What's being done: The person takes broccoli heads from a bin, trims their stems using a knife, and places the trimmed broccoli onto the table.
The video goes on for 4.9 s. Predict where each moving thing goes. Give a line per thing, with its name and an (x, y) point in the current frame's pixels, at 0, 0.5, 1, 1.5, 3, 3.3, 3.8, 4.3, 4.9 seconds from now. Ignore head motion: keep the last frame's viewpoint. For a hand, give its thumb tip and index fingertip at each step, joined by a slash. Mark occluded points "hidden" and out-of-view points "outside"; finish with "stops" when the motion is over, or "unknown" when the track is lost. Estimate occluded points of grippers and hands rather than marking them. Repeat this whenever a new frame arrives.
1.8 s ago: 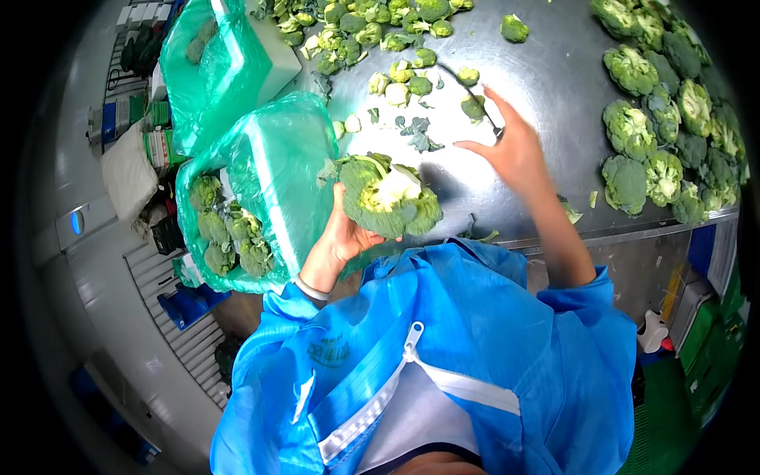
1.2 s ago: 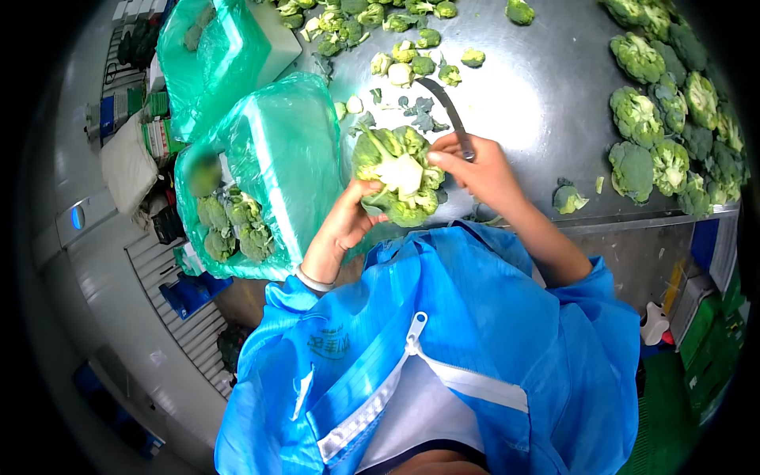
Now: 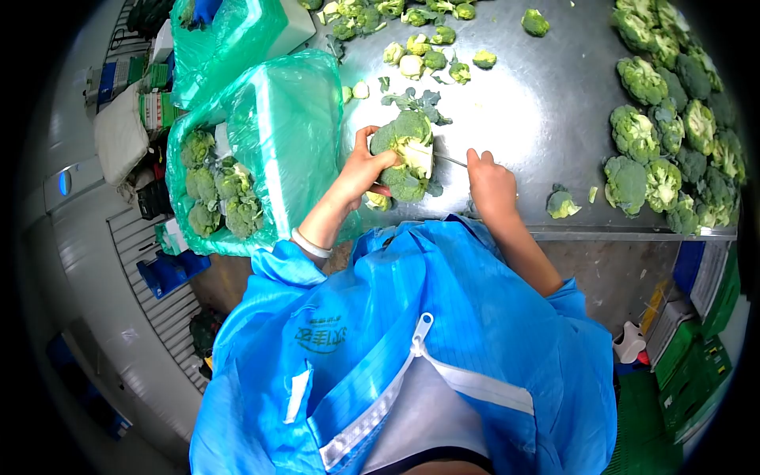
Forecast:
curved knife: (454, 162) (471, 140) (514, 118) hidden (337, 112) (357, 144) (384, 187) (381, 187) (378, 188)
broccoli head: (405, 154) (405, 143) (455, 117) hidden hidden hidden hidden hidden hidden
leafy broccoli head: (235, 182) (235, 182) (235, 182) hidden (303, 188) (327, 188) (326, 201) (326, 190) (315, 189)
left hand: (400, 156)/(380, 130) (399, 139)/(379, 113) (453, 174)/(419, 98) (393, 161)/(394, 138) (316, 233)/(272, 148) (293, 219)/(313, 166) (271, 219)/(326, 178) (288, 215)/(318, 180) (315, 223)/(269, 166)
right hand: (478, 170)/(476, 165) (467, 171)/(453, 163) (479, 136)/(488, 122) unknown

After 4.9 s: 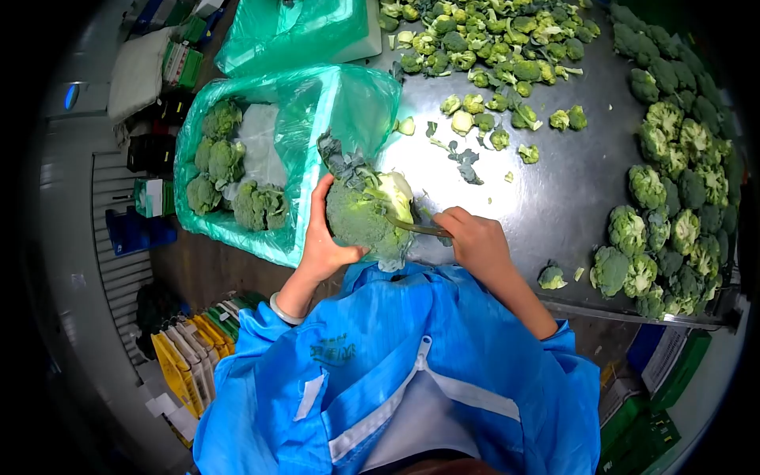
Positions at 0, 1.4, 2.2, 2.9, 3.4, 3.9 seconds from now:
curved knife: (427, 230) hidden (440, 231) (501, 203) (515, 204) (493, 200)
leafy broccoli head: (370, 214) (393, 209) (387, 225) (425, 210) (432, 200) (454, 204)
left hand: (364, 246)/(330, 174) (385, 233)/(356, 185) (361, 257)/(353, 160) (397, 234)/(404, 163) (380, 177)/(417, 168) (419, 216)/(428, 189)
right hand: (453, 228)/(442, 217) (440, 218)/(436, 213) (474, 229)/(461, 207) (476, 221)/(481, 196) (487, 222)/(502, 182) (469, 222)/(463, 216)

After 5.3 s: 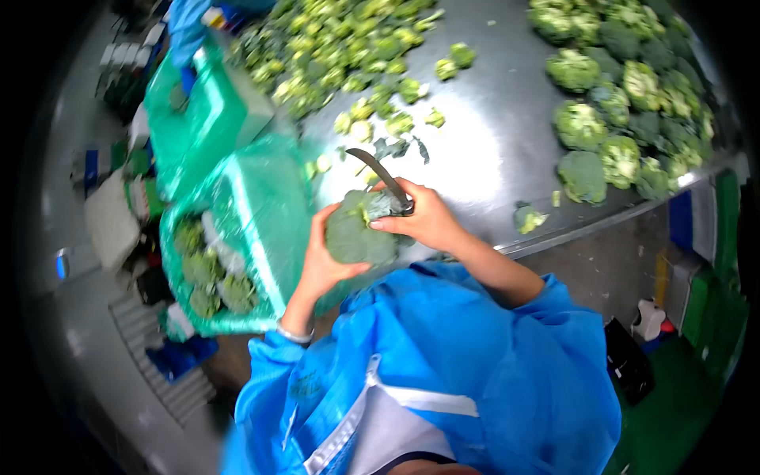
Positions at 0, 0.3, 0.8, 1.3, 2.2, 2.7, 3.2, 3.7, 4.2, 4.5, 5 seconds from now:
curved knife: (389, 182) (435, 164) (603, 121) (631, 42) (345, 197) (273, 265) (327, 237) (340, 196) (371, 206) (386, 211) (360, 179)
leafy broccoli head: (363, 229) (365, 203) (570, 107) hidden hidden hidden hidden hidden hidden hidden hidden
broccoli head: (204, 268) (204, 268) hidden hidden (190, 274) (258, 288) (288, 283) (297, 253) (302, 250) (299, 243) (311, 237)
left hand: (368, 265)/(337, 207) (351, 220)/(336, 191) (432, 209)/(437, 184) (373, 208)/(381, 197) (198, 271)/(179, 261) (249, 292)/(250, 256) (295, 289)/(269, 253) (297, 271)/(282, 236) (272, 243)/(298, 232) (268, 237)/(290, 225) (275, 222)/(318, 212)
right hand: (375, 225)/(379, 190) (415, 199)/(426, 160) (600, 120)/(583, 111) (605, 35)/(601, 31) (342, 224)/(341, 219) (291, 247)/(265, 238) (327, 267)/(312, 235) (341, 220)/(338, 202) (391, 202)/(368, 197) (411, 205)/(394, 206) (338, 220)/(337, 206)

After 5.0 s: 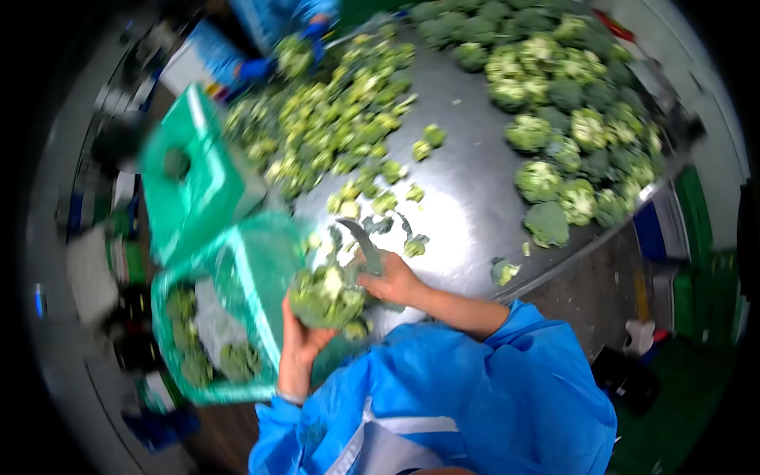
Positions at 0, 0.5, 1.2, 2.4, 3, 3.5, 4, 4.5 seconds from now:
curved knife: (367, 247) (406, 244) hidden (539, 51) (303, 273) (288, 330) (339, 331) (332, 336)
broccoli head: (327, 298) (388, 283) (609, 167) hidden hidden hidden hidden hidden
broccoli head: (182, 302) (182, 302) (182, 302) (182, 302) (180, 301) (240, 335) (325, 353) (296, 341)
left hand: (287, 288)/(325, 280) (346, 279)/(380, 280) (389, 287)/(391, 280) (196, 358)/(198, 352) (183, 309)/(161, 298) (207, 349)/(222, 334) (303, 365)/(308, 351) (295, 362)/(248, 341)
right hand: (351, 282)/(348, 271) (404, 280)/(405, 260) (603, 179)/(618, 180) (488, 70)/(485, 54) (305, 302)/(304, 300) (293, 317)/(272, 315) (355, 318)/(353, 318) (348, 320)/(322, 318)

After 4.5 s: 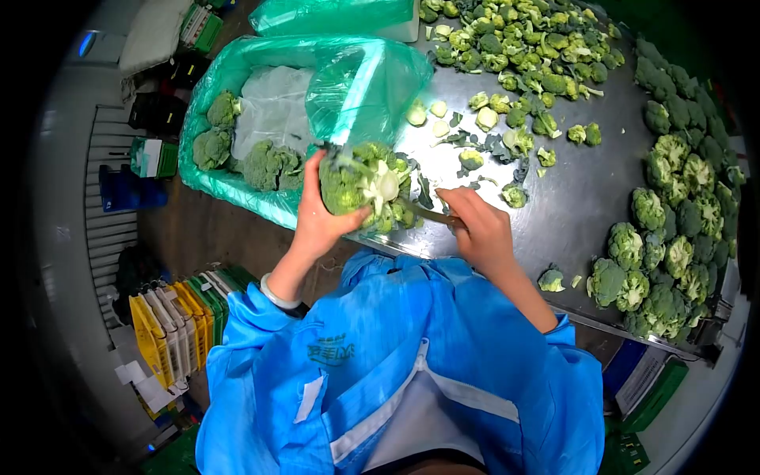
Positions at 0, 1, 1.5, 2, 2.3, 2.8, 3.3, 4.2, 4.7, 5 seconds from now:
curved knife: (432, 215) (512, 218) (571, 212) (538, 203) (516, 198) (474, 189) (402, 197) (498, 165) (555, 186) (694, 277)
broccoli head: (368, 188) (425, 208) (541, 207) (676, 265) (672, 266) (672, 266) (672, 266) (672, 266) (672, 266) hidden
broccoli head: (266, 166) (266, 166) (266, 166) (266, 166) (266, 166) (231, 137) (386, 210) (394, 209) (503, 190) (681, 252)
left hand: (369, 211)/(328, 152) (424, 229)/(410, 174) (522, 183)/(517, 153) (436, 179)/(438, 160) (262, 136)/(253, 123) (214, 152)/(211, 126) (348, 228)/(373, 169) (384, 235)/(391, 169) (464, 224)/(484, 169) (447, 208)/(465, 170)
right hand: (458, 213)/(443, 191) (516, 240)/(516, 222) (551, 221)/(547, 210) (658, 280)/(670, 282) (658, 265)/(667, 260) (471, 199)/(465, 183) (444, 199)/(427, 172) (515, 196)/(509, 168) (526, 200)/(528, 192) (681, 259)/(681, 271)

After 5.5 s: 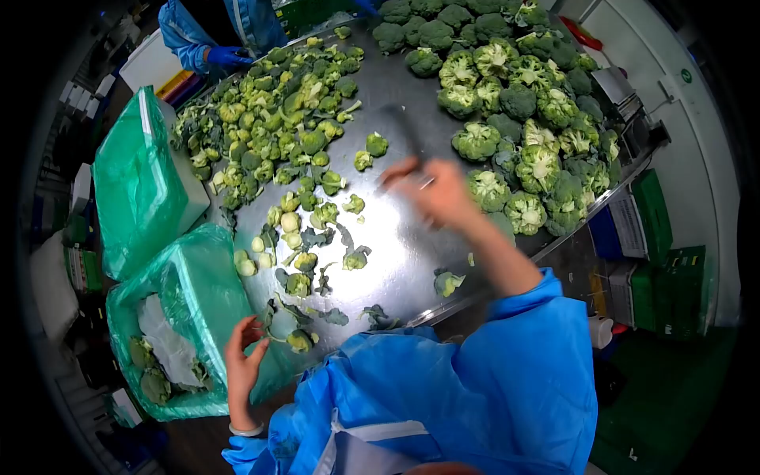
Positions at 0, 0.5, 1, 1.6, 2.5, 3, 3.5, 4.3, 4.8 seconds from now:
curved knife: (413, 148) (148, 449) (144, 471) (171, 372) (274, 348) (264, 334) (260, 342) (268, 341) (293, 291)
broccoli head: (156, 385) (156, 385) (158, 380) (174, 371) (277, 350) (235, 356) (246, 356) (276, 359) (280, 332)
left hand: (267, 344)/(254, 318) (194, 395)/(184, 385) (160, 392)/(141, 376) (155, 396)/(137, 382) (246, 372)/(250, 351) (218, 382)/(192, 352) (241, 380)/(203, 352) (242, 369)/(251, 352) (225, 357)/(257, 325)
right hand: (394, 187)/(390, 180) outside outside (182, 401)/(165, 372) (290, 329)/(287, 329) (279, 323)/(256, 320) (281, 320)/(264, 316) (282, 366)/(280, 356) (291, 329)/(300, 332)

